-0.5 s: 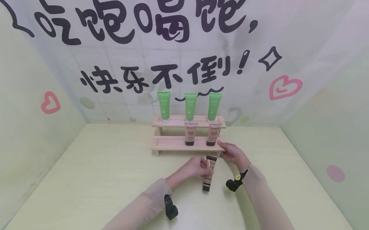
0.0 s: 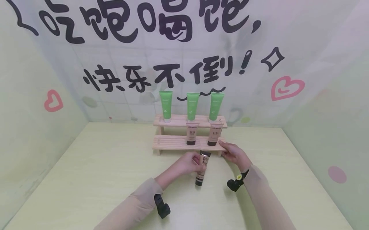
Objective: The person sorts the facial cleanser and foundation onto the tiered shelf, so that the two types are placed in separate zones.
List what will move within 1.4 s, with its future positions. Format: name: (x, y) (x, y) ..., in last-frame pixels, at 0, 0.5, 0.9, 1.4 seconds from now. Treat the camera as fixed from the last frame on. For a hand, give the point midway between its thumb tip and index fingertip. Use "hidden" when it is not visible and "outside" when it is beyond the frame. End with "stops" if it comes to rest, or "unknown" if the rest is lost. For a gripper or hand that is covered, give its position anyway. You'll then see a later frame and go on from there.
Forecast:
beige foundation tube with black ends: (202, 169) (192, 163) (185, 157) (174, 140)
left hand: (205, 166) (195, 161) (187, 156) (175, 139)

